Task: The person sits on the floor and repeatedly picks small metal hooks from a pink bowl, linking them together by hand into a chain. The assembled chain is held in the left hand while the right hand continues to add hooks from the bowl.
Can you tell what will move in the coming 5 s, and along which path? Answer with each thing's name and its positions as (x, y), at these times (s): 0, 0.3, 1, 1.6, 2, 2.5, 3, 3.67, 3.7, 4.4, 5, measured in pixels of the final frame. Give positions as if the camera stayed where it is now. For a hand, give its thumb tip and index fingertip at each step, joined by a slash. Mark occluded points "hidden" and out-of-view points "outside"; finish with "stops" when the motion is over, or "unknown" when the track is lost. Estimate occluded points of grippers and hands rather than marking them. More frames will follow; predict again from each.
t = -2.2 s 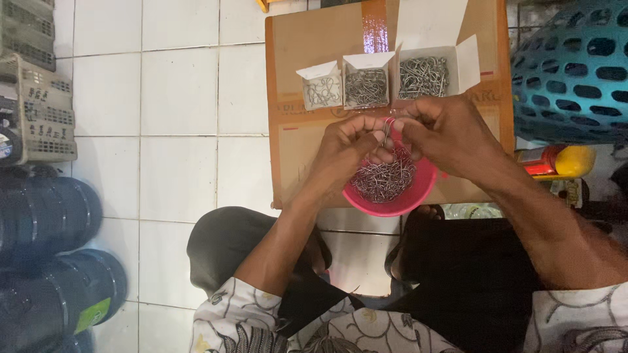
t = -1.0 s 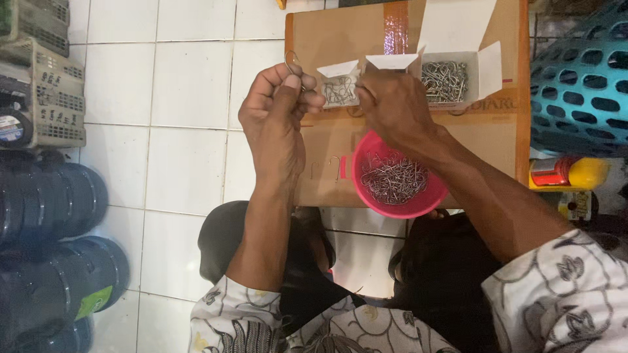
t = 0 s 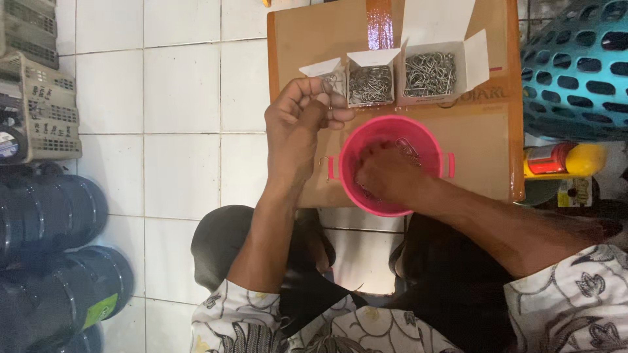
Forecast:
large silver fishing hook: (327, 85) (336, 91) (370, 114) (375, 119) (374, 119) (375, 123) (377, 126) (380, 124) (380, 124) (378, 124) (362, 110)
small silver fishing hook: hidden hidden (389, 150) (394, 144) (383, 137) (382, 137) (381, 137) (384, 132) (384, 132) (385, 128) (369, 118)
left hand: (323, 100)/(330, 92) (331, 101)/(336, 95) (366, 119)/(370, 117) (370, 127)/(378, 123) (369, 126)/(376, 122) (369, 129)/(379, 124) (371, 129)/(379, 126) (370, 130)/(378, 125) (370, 131)/(378, 125) (372, 131)/(381, 127) (358, 119)/(366, 114)
right hand: (372, 173)/(370, 172) (381, 175)/(379, 172) (389, 145)/(374, 135) (409, 147)/(410, 145) (398, 134)/(406, 139) (393, 135)/(402, 142) (391, 139)/(390, 138) (393, 142)/(387, 135) (394, 141)/(388, 135) (395, 126)/(395, 125) (403, 148)/(403, 146)

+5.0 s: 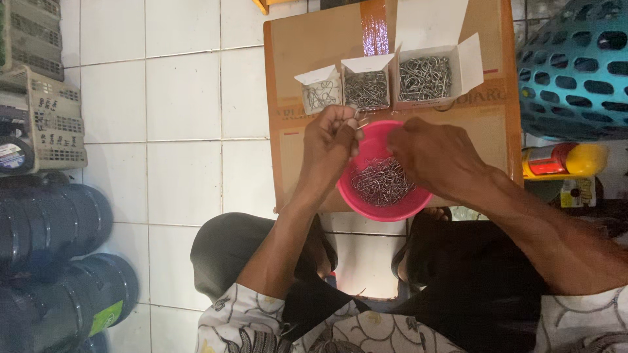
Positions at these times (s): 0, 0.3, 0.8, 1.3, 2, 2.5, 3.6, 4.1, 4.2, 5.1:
large silver fishing hook: (355, 115) (371, 121) (379, 125) (283, 80) (276, 77) (257, 81) (250, 79) (250, 78) (254, 78) (266, 79)
small silver fishing hook: (363, 123) (377, 128) (384, 124) (342, 104) hidden hidden hidden hidden hidden hidden
left hand: (351, 124)/(360, 118) (365, 130)/(372, 126) (375, 132)/(381, 127) (281, 95)/(285, 89) (274, 90)/(277, 87) (255, 95)/(260, 92) (248, 93)/(255, 89) (248, 91)/(255, 88) (250, 92)/(258, 87) (265, 96)/(267, 91)
right hand: (398, 151)/(397, 150) (381, 131)/(379, 128) (387, 129)/(391, 140) (343, 106)/(342, 105) (367, 173)/(367, 176) (320, 116)/(325, 119) (324, 113)/(320, 111) (335, 114)/(338, 124) (330, 112)/(332, 122) (372, 178)/(375, 167)

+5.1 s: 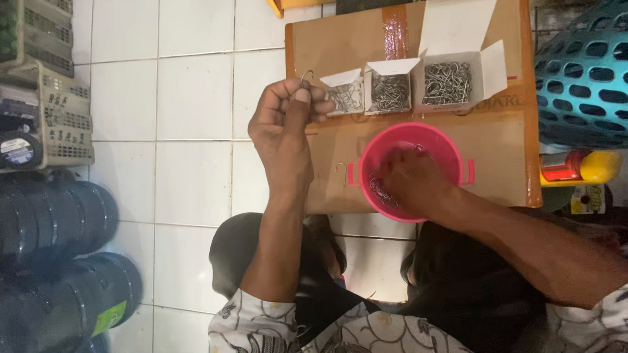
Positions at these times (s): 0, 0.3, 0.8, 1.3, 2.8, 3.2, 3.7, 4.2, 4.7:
large silver fishing hook: (306, 78) (317, 82) (345, 96) (396, 131) (413, 135) (410, 131) (411, 130) (408, 132) (399, 119)
small silver fishing hook: hidden hidden hidden (422, 142) (424, 146) (419, 140) (419, 134) (418, 132) (410, 122)
left hand: (304, 94)/(307, 89) (313, 96)/(319, 92) (340, 106)/(346, 100) (389, 134)/(395, 136) (406, 135)/(413, 128) (403, 134)/(408, 133) (404, 136)/(404, 133) (402, 138)/(402, 133) (393, 131)/(397, 126)
right hand: (390, 181)/(393, 169) (397, 185)/(400, 184) (397, 177)/(397, 177) (424, 142)/(419, 150) (433, 146)/(419, 129) (428, 143)/(425, 131) (431, 126)/(432, 114) (425, 132)/(422, 125) (423, 151)/(412, 149)

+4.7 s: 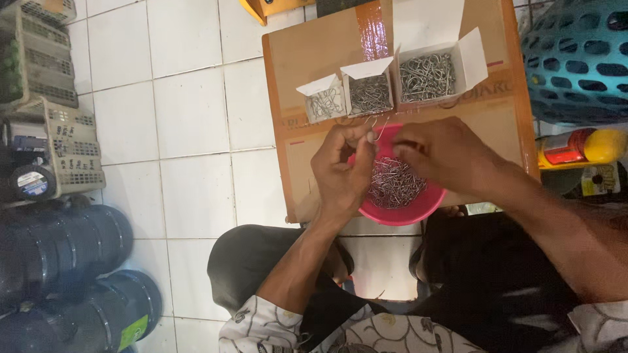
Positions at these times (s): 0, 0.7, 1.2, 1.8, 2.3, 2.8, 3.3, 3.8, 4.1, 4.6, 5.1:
large silver fishing hook: (372, 126) (391, 139) (384, 127) (285, 104) (254, 98) (316, 105) (338, 118) (375, 126) (379, 126) (376, 127) (374, 128)
small silver fishing hook: (384, 127) (395, 135) (388, 130) (362, 121) hidden hidden hidden hidden hidden hidden hidden
small silver fishing hook: hidden hidden hidden hidden hidden hidden hidden (386, 137) (387, 136) (390, 152) (389, 152)
left hand: (368, 137)/(371, 132) (388, 149)/(392, 137) (381, 137)/(381, 134) (281, 107)/(280, 106) (265, 113)/(265, 110) (318, 121)/(317, 118) (333, 124)/(335, 118) (372, 133)/(372, 127) (379, 139)/(380, 130) stops
right hand: (402, 154)/(392, 152) (400, 122)/(403, 128) (388, 138)/(383, 134) (365, 119)/(360, 123) (341, 112)/(344, 104) (389, 179)/(384, 175) (400, 176)/(384, 170) (396, 141)/(385, 139) (388, 142)/(384, 136) (397, 142)/(386, 143) (388, 164)/(379, 159)

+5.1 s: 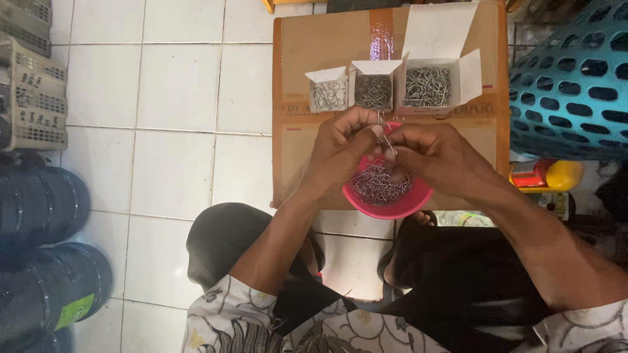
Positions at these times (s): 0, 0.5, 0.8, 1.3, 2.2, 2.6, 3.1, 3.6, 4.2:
large silver fishing hook: (380, 120) (377, 120) (379, 130) (385, 130) (369, 113) (279, 69) (279, 72) (337, 87) (354, 105)
small silver fishing hook: (389, 145) (387, 144) (388, 150) (406, 128) (387, 122) hidden hidden hidden hidden
left hand: (381, 129)/(386, 123) (376, 130)/(380, 125) (374, 141)/(379, 139) (383, 140)/(388, 134) (369, 119)/(371, 113) (284, 86)/(286, 83) (283, 88)/(286, 84) (336, 103)/(338, 99) (348, 113)/(352, 107)
right hand: (386, 156)/(377, 151) (394, 147)/(388, 146) (405, 141)/(397, 146) (411, 138)/(405, 133) (388, 132)/(387, 133) (356, 112)/(359, 121) (341, 105)/(351, 111) (381, 176)/(372, 170) (377, 175)/(384, 174)

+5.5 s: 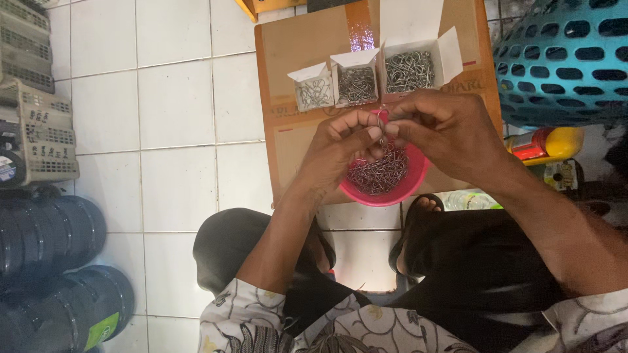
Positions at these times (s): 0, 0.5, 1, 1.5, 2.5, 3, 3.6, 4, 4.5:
large silver fishing hook: (381, 124) (380, 124) (381, 128) (380, 128) (380, 127) (380, 128) (280, 74) (267, 79) (286, 83)
small silver fishing hook: (385, 132) (384, 123) (384, 125) (384, 125) (384, 125) (383, 126) (350, 102) hidden hidden
left hand: (379, 132)/(383, 125) (375, 132)/(379, 124) (375, 135)/(382, 129) (375, 137)/(382, 129) (376, 137)/(381, 130) (376, 139)/(381, 131) (283, 88)/(284, 86) (266, 94)/(272, 91) (283, 98)/(290, 95)
right hand: (390, 125)/(390, 119) (391, 124)/(386, 115) (390, 125)/(386, 115) (391, 127)/(385, 119) (389, 126)/(384, 118) (391, 127)/(386, 120) (361, 104)/(363, 108) (318, 84)/(321, 84) (380, 167)/(373, 172)

